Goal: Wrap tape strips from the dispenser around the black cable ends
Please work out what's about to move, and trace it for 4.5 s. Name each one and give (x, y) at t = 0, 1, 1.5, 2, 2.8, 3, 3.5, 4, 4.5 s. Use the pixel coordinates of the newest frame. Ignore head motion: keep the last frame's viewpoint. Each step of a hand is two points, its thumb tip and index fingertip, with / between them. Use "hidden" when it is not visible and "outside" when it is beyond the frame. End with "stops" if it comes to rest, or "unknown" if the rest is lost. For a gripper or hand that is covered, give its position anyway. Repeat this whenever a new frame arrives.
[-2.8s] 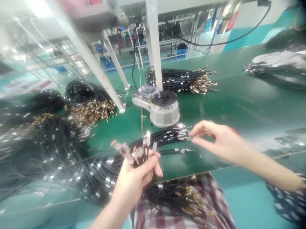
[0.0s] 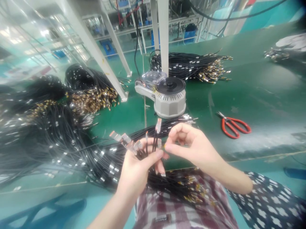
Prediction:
bunch of black cables with silver connectors: (144, 153) (144, 152) (143, 151) (143, 155) (137, 152) (138, 152) (139, 153) (139, 152) (140, 144)
yellow tape strip: (164, 147) (160, 146) (160, 146) (159, 146) (155, 144) (156, 146) (156, 146) (154, 145) hidden
left hand: (165, 150)/(160, 146) (164, 150)/(158, 146) (162, 148)/(160, 148) (164, 153)/(158, 152) (158, 148)/(155, 150) (158, 148)/(157, 153) (159, 148)/(157, 153) (160, 151)/(157, 156) (158, 144)/(163, 141)
right hand: (165, 146)/(171, 141) (163, 147)/(168, 139) (162, 148)/(170, 142) (162, 148)/(169, 144) (157, 141)/(168, 135) (157, 143)/(167, 135) (157, 147)/(164, 136) (154, 149)/(159, 136) (164, 123)/(164, 127)

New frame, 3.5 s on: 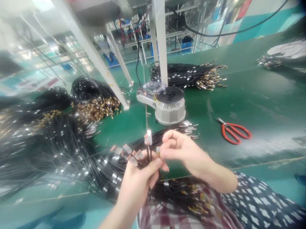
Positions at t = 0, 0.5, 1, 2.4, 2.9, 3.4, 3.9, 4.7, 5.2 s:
bunch of black cables with silver connectors: (142, 161) (142, 160) (143, 152) (133, 154) (132, 150) (133, 151) (133, 155) stops
left hand: (162, 156)/(159, 161) (162, 159)/(160, 164) (160, 151)/(165, 148) (149, 142)/(152, 144) (155, 144)/(150, 148) (154, 148)/(153, 149) (155, 151)/(154, 152) stops
right hand: (159, 155)/(166, 143) (157, 157)/(161, 143) (165, 131)/(166, 134) (167, 146)/(168, 149) (158, 173)/(158, 168) (169, 98)/(166, 98) (154, 106)/(152, 105) (154, 106)/(148, 107) (159, 111)/(154, 112)

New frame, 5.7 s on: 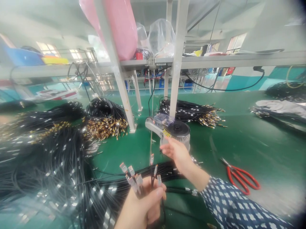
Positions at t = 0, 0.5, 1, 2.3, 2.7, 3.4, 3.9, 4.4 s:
bunch of black cables with silver connectors: (143, 187) (144, 186) (144, 188) (143, 185) (152, 187) (153, 188) (153, 191) (155, 190)
yellow tape strip: hidden hidden hidden (175, 151) hidden hidden (178, 174) (174, 181)
yellow tape strip: hidden hidden hidden (174, 163) (178, 189) hidden hidden hidden
left hand: (165, 186)/(162, 190) (164, 188)/(163, 191) (165, 188)/(164, 192) (165, 183)/(163, 190) (173, 186)/(168, 183) (173, 185)/(168, 190) (174, 189)/(169, 176) (176, 191)/(173, 180)
right hand: (167, 138)/(164, 138) (169, 136)/(166, 138) (180, 132)/(175, 134) (175, 151)/(169, 160) (175, 175)/(179, 204) (173, 186)/(170, 184) (177, 185)/(181, 191) (174, 186)/(179, 191)

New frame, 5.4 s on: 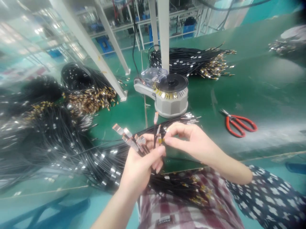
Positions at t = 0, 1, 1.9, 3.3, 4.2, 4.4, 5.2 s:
bunch of black cables with silver connectors: (144, 148) (143, 147) (140, 148) (139, 151) (142, 148) (141, 149) (145, 155)
yellow tape strip: hidden (168, 128) (181, 147) (173, 145) (171, 139) (170, 138) (165, 147)
left hand: (166, 146)/(160, 143) (166, 146)/(158, 146) (158, 139)/(164, 140) (163, 148)/(160, 147) (163, 144)/(159, 148) (164, 146)/(158, 139) (169, 152)/(164, 141)
right hand: (165, 140)/(167, 144) (165, 138)/(168, 142) (167, 130)/(166, 133) (176, 127)/(175, 136) (165, 145)/(164, 146) (171, 140)/(172, 144) (166, 147)/(171, 152)

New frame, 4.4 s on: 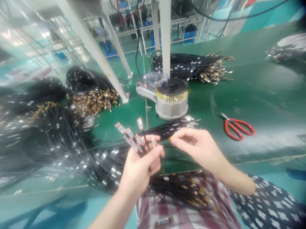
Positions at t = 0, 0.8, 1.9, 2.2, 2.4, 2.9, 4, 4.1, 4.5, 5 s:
bunch of black cables with silver connectors: (142, 149) (146, 154) (143, 152) (143, 152) (141, 151) (143, 152) (152, 154) (153, 154) (151, 154) (154, 149)
yellow tape strip: (170, 139) (165, 147) (164, 147) (163, 146) (161, 145) (161, 145) hidden hidden hidden hidden
left hand: (164, 146)/(158, 140) (169, 152)/(164, 142) (165, 147)/(164, 142) (166, 152)/(159, 152) (163, 149)/(160, 151) (166, 151)/(159, 150) (175, 155)/(172, 158) (175, 154)/(176, 158) (170, 146)/(171, 151) (176, 147)/(171, 148)
right hand: (171, 141)/(172, 145) (166, 148)/(171, 152) (166, 147)/(170, 153) (167, 146)/(167, 151) (164, 145)/(165, 148) (163, 144)/(167, 149) (164, 131)/(159, 131) (164, 129)/(165, 135) (164, 142)/(167, 149) (191, 77)/(188, 84)

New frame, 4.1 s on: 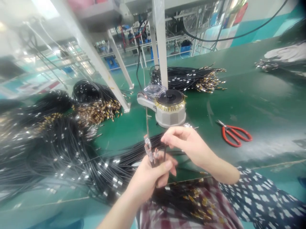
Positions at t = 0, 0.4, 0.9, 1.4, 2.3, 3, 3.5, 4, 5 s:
yellow tape strip: hidden hidden hidden (186, 91) (175, 148) (172, 153) (170, 151) (168, 150) (170, 158)
left hand: (175, 161)/(176, 166) (170, 154)/(171, 158) (175, 155)/(172, 156) (175, 154)/(171, 155) (172, 155)/(169, 148) (175, 158)/(172, 149) (170, 152)/(171, 149) (173, 156)/(166, 157) (174, 161)/(171, 167)
right hand: (163, 137)/(165, 143) (164, 149)/(167, 157) (187, 89)/(186, 95) (186, 92)/(186, 94) (177, 151)/(181, 157) (172, 152)/(178, 156) (170, 151)/(177, 157) (171, 149)/(173, 156) (170, 159)/(171, 158)

